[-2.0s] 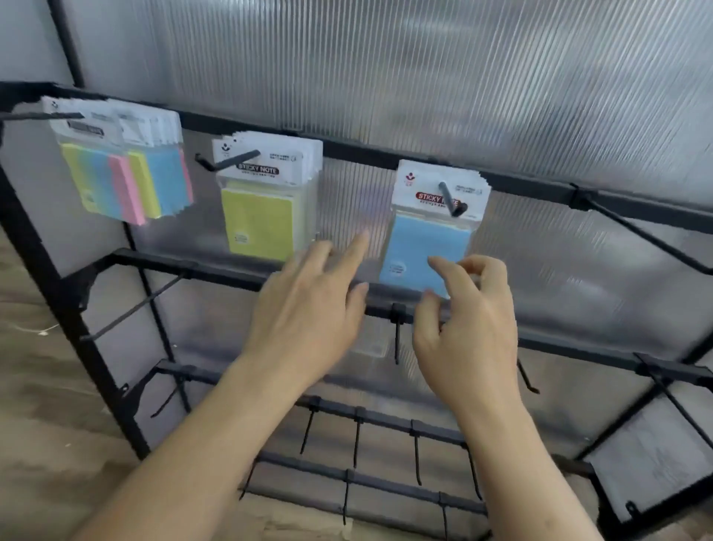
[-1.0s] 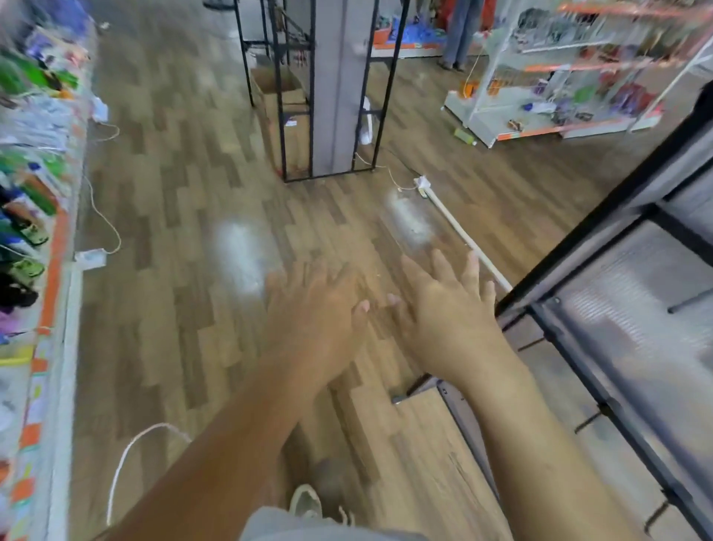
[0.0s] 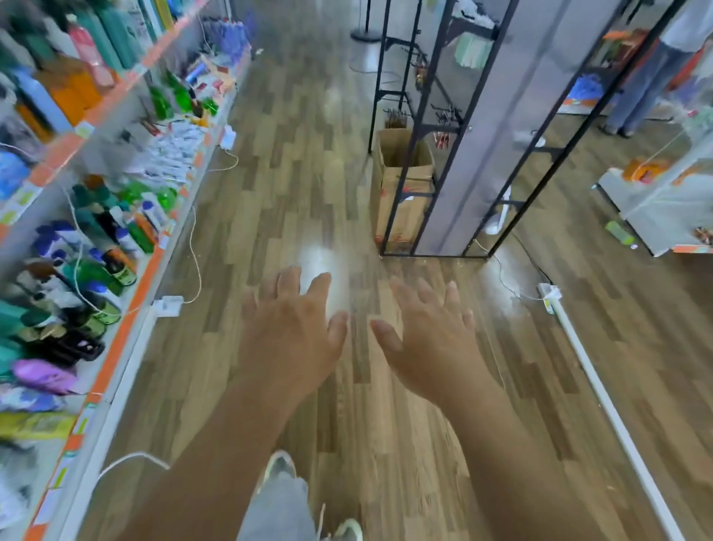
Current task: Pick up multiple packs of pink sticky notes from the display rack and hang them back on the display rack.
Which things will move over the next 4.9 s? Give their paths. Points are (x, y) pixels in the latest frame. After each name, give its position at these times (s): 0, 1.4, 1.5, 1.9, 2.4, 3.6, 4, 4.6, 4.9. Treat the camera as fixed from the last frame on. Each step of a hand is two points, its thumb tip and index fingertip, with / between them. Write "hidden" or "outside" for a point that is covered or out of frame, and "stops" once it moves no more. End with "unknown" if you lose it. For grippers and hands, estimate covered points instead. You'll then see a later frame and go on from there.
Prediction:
stack of pink sticky note packs: hidden outside outside outside outside outside outside outside (384, 2)
left hand: (343, 307)/(326, 272) outside outside outside outside outside outside outside (378, 1)/(404, 24)
right hand: (375, 314)/(394, 270) outside outside outside outside outside outside outside outside

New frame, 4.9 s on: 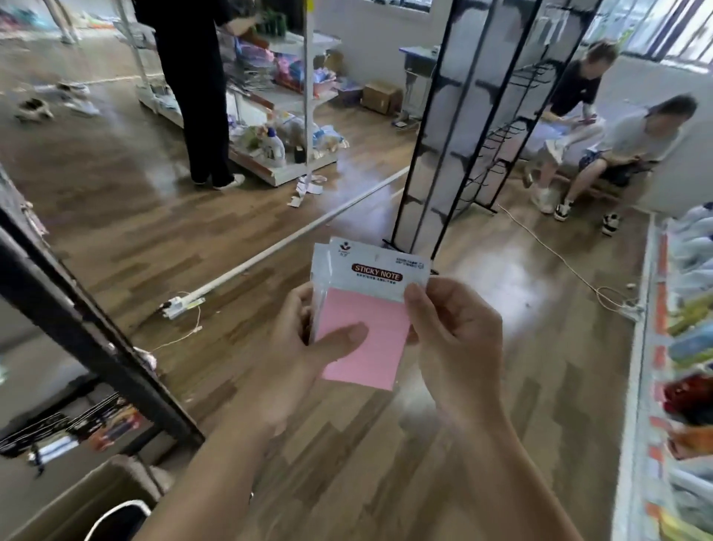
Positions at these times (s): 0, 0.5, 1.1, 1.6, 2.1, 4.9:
stack of pink sticky note packs: (365, 316) (465, 201) (519, 143) (554, 109) (571, 71) (574, 49)
left hand: (362, 337)/(340, 291) (466, 190)/(452, 195) (502, 128)/(511, 146) (542, 93)/(539, 112) (565, 60)/(558, 73) (575, 38)/(565, 43)
right hand: (410, 282)/(402, 288) (492, 185)/(491, 191) (542, 129)/(538, 129) (570, 96)/(569, 97) (586, 57)/(583, 61) (582, 21)/(581, 15)

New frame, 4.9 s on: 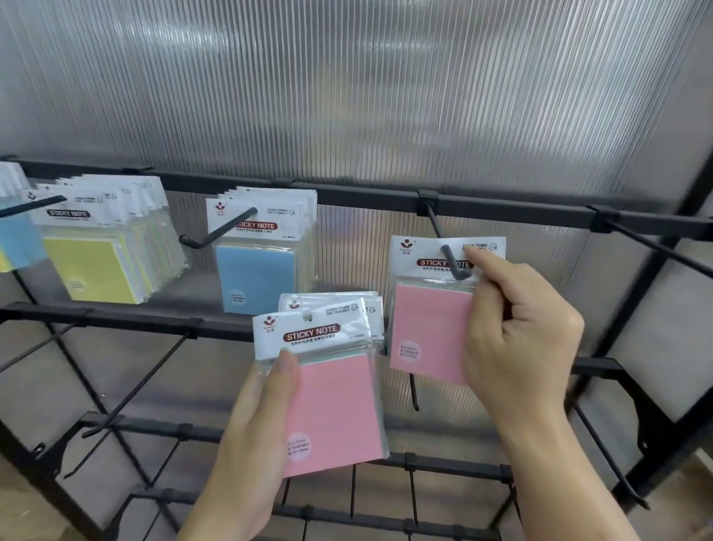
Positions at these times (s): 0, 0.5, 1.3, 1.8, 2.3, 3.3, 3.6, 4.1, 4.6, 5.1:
stack of pink sticky note packs: (323, 388) (345, 366) (346, 355) (325, 348) (352, 360) (327, 345) (335, 336) (357, 340) (332, 326) (337, 326)
pink sticky note pack: (439, 312) (424, 258) (419, 238) (419, 238) (419, 238) hidden hidden hidden hidden hidden
pink sticky note pack: hidden hidden hidden (363, 346) (440, 348) (417, 256) (424, 229) stops
pink sticky note pack: hidden hidden hidden hidden hidden hidden hidden hidden (420, 331) (446, 337)
left hand: (295, 342)/(319, 337) (305, 343)/(338, 322) (311, 316)/(335, 301) (310, 321)/(351, 298) (321, 320)/(355, 300) (277, 312)/(310, 292) (288, 302)/(320, 286) (315, 292)/(344, 286) (290, 301)/(336, 291) (289, 298)/(332, 294)
right hand: (493, 280)/(468, 251) (459, 247)/(441, 214) (381, 306)/(390, 329) (478, 307)/(485, 289) (532, 314)/(498, 283) (463, 259)/(446, 220) (457, 260)/(448, 236) (397, 300)/(405, 324) (494, 286)/(529, 286) (540, 300)/(521, 283)

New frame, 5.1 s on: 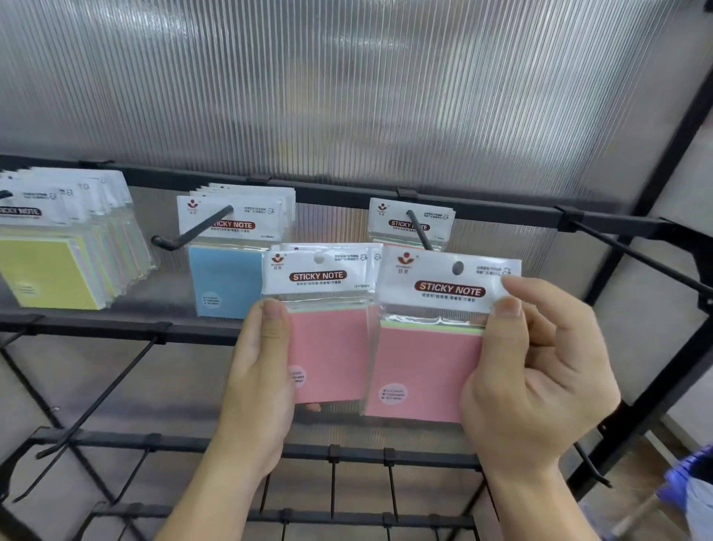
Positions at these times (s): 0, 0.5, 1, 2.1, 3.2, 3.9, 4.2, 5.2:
stack of pink sticky note packs: (321, 328) (317, 322) (321, 321) (287, 324) (314, 323) (311, 323) (315, 322) (308, 317)
pink sticky note pack: (435, 337) (418, 323) (406, 261) (411, 240) (411, 240) hidden hidden hidden
pink sticky note pack: hidden hidden hidden (356, 338) (423, 340) (405, 264) (410, 230) (410, 230)
left hand: (271, 301)/(314, 296) (267, 297)/(306, 294) (265, 297)/(304, 295) (276, 314)/(322, 303) (266, 313)/(304, 308) (259, 312)/(297, 306) (264, 310)/(305, 304) (289, 308)/(320, 315)
right hand: (520, 298)/(504, 283) (482, 284)/(457, 258) (437, 251)/(426, 225) (407, 292)/(405, 309) (486, 296)/(455, 271) (439, 258)/(424, 220) (443, 269)/(432, 243) (462, 294)/(464, 286)

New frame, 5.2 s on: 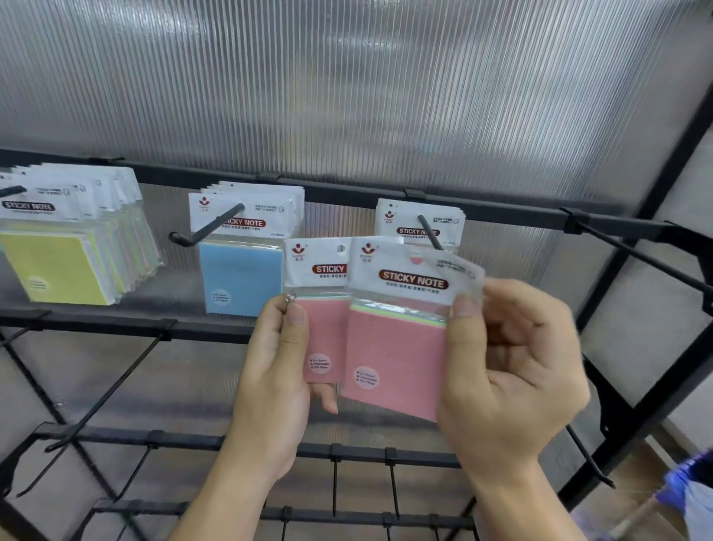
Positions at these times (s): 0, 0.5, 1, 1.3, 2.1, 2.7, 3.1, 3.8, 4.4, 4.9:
stack of pink sticky note packs: (319, 315) (342, 310) (334, 304) (327, 304) (357, 321) (337, 320) (339, 320) (326, 308) (364, 307) (449, 336)
pink sticky note pack: (405, 332) (423, 328) (436, 324) (423, 281) (427, 231) (427, 231) (427, 231) hidden hidden hidden
pink sticky note pack: hidden hidden hidden hidden hidden (438, 341) (444, 337) (416, 272) (430, 230) (430, 230)
left hand: (301, 306)/(330, 312) (306, 303)/(329, 308) (294, 291)/(315, 302) (283, 297)/(307, 301) (312, 310)/(337, 314) (312, 304)/(327, 322) (300, 305)/(321, 317) (285, 295)/(310, 307) (326, 291)/(353, 299) (398, 323)/(414, 338)

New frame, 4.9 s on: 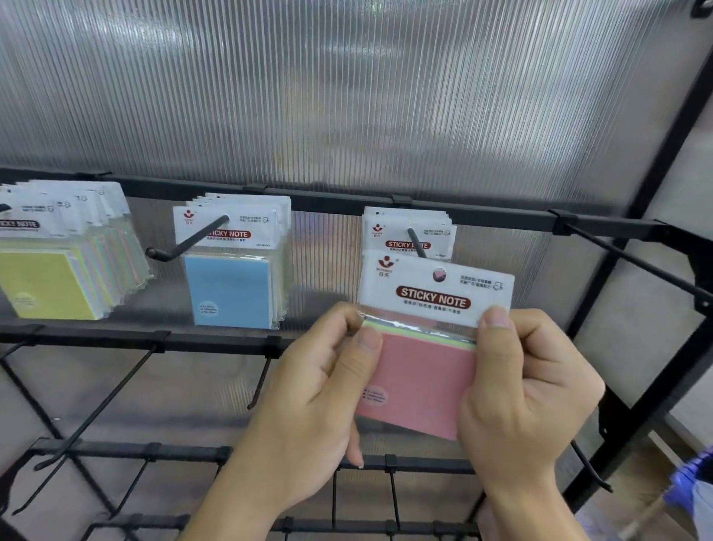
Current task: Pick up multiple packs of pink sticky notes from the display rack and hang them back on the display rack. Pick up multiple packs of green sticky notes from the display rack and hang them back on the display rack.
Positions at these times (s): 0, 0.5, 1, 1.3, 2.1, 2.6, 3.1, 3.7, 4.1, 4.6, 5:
stack of pink sticky note packs: (429, 346) (437, 347) (413, 328) (409, 288) (404, 275) hidden hidden hidden hidden hidden hidden
left hand: (377, 334)/(397, 348) (390, 323)/(415, 338) (379, 299)/(394, 326) (383, 270)/(386, 287) (238, 444)/(216, 420) outside unknown
right hand: (502, 314)/(479, 358) (504, 309)/(482, 355) (468, 284)/(454, 325) (446, 249)/(439, 278) (281, 424)/(284, 386) outside outside outside unknown

